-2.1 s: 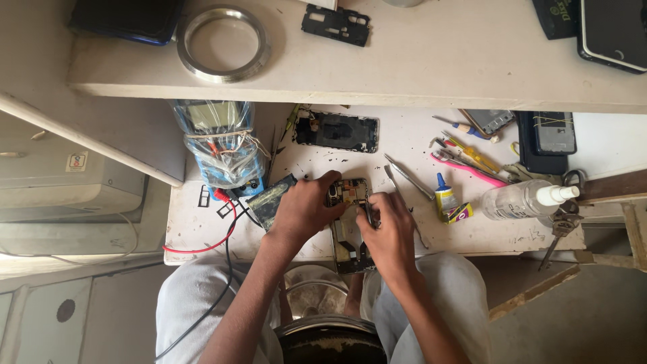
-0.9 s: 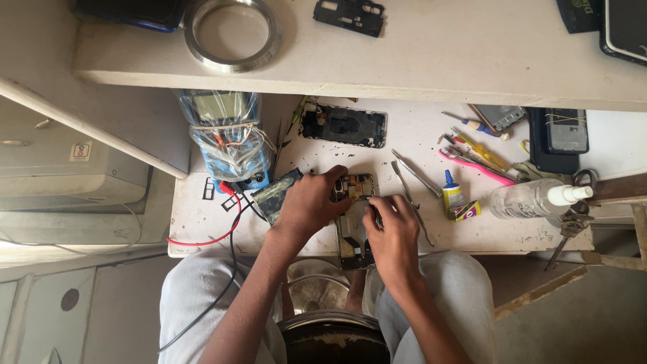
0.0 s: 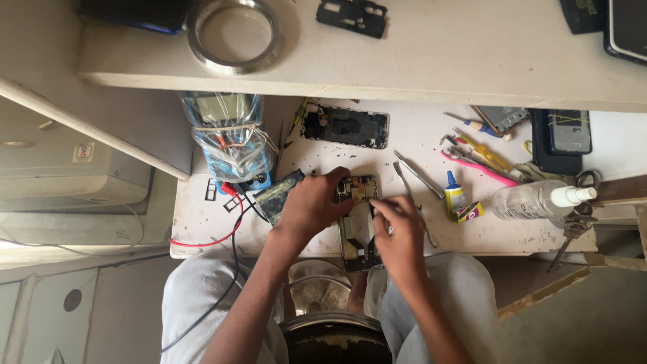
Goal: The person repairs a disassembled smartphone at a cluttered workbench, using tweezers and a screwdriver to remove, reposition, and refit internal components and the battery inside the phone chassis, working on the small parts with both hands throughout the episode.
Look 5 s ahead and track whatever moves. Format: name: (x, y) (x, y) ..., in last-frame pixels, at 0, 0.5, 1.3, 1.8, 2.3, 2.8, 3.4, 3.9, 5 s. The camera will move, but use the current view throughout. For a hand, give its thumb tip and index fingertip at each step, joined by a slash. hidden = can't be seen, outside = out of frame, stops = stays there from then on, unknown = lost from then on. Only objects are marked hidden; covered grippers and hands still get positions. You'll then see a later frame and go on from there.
left hand: (353, 203)/(346, 178) (379, 245)/(344, 166) (377, 222)/(344, 174) stops
right hand: (377, 214)/(372, 199) (382, 202)/(380, 194) (380, 201)/(378, 196) (377, 198)/(377, 196) stops

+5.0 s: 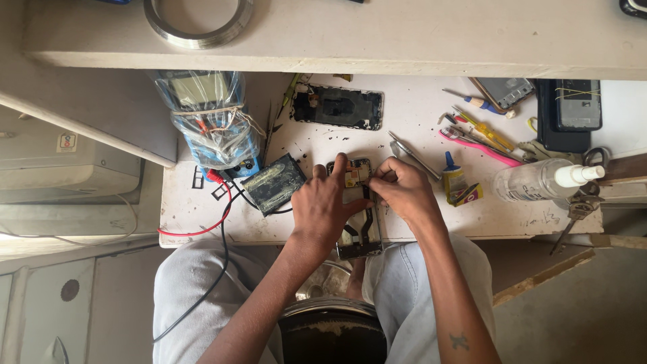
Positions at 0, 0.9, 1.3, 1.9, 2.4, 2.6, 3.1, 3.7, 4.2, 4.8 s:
left hand: (370, 206)/(339, 160) (369, 206)/(337, 160) (370, 205)/(338, 160) (370, 202)/(339, 158) (340, 186)/(321, 157) (334, 189)/(320, 200) (339, 197)/(323, 210) (339, 209)/(322, 209) (343, 208)/(323, 212) (345, 213)/(329, 212)

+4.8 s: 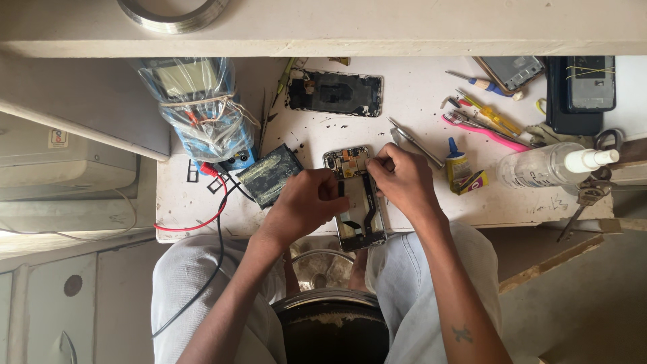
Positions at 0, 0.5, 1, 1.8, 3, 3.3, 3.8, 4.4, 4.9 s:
left hand: (345, 204)/(328, 203) (354, 214)/(354, 207) (357, 223)/(371, 213) (343, 200)/(338, 207) (336, 207)/(328, 207) (318, 194)/(317, 200) (323, 182)/(326, 187) (325, 180)/(325, 187) (332, 178)/(327, 188)
right hand: (369, 162)/(374, 168) (367, 160)/(376, 169) (366, 160)/(376, 169) (363, 171)/(369, 169) (350, 188)/(348, 177) (346, 187)/(345, 177) (345, 186)/(342, 175) (346, 190)/(340, 178) (348, 192)/(342, 181)

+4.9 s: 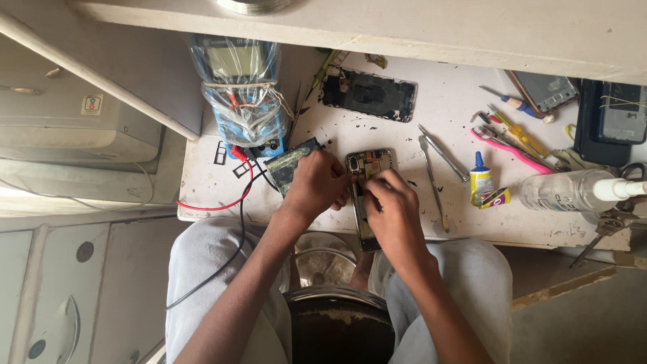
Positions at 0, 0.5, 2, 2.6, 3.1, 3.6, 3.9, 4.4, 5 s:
left hand: (353, 176)/(346, 187) (352, 176)/(347, 187) (366, 180)/(343, 189) (366, 183)/(342, 183) (368, 180)/(343, 182) (374, 179)/(345, 182) (375, 176)/(350, 183) (373, 175)/(350, 182) (366, 172)/(350, 181)
right hand: (368, 193)/(363, 181) (374, 201)/(362, 181) (399, 169)/(402, 168) (398, 169)/(400, 167) (396, 169)/(400, 168) (385, 177)/(399, 167) (382, 179)/(398, 167) (382, 179)/(393, 173) (380, 184)/(390, 174)

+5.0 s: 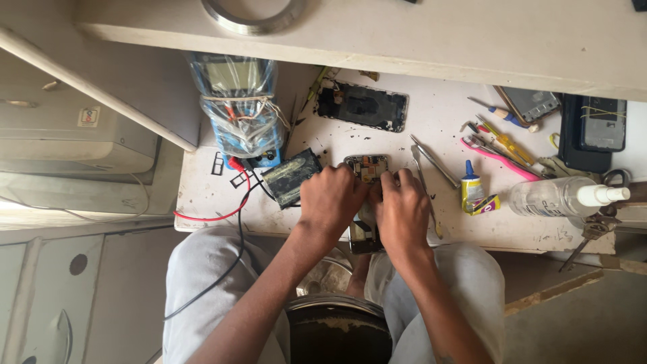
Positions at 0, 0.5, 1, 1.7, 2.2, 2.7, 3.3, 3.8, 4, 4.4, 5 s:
black phone battery: (292, 178) (292, 178) (292, 178) (294, 179) (297, 186) (377, 186) (377, 195) (372, 196) (374, 197) (376, 203) (377, 204)
left hand: (361, 181)/(346, 190) (363, 179)/(348, 188) (357, 192)/(343, 192) (354, 262)/(345, 251) (352, 258)/(344, 246) (365, 222)/(337, 224) (369, 230)/(361, 217) (351, 211)/(347, 219) (354, 208)/(349, 218) (353, 204)/(349, 212) (354, 207)/(350, 213)
right hand: (376, 193)/(385, 183) (386, 187)/(393, 182) (406, 192)/(402, 190) (315, 181)/(323, 172) (319, 186)/(327, 190) (394, 179)/(403, 187) (388, 184)/(391, 196) (384, 185)/(384, 178) (390, 188)/(385, 171) (393, 187)/(392, 174) (395, 187)/(396, 184)

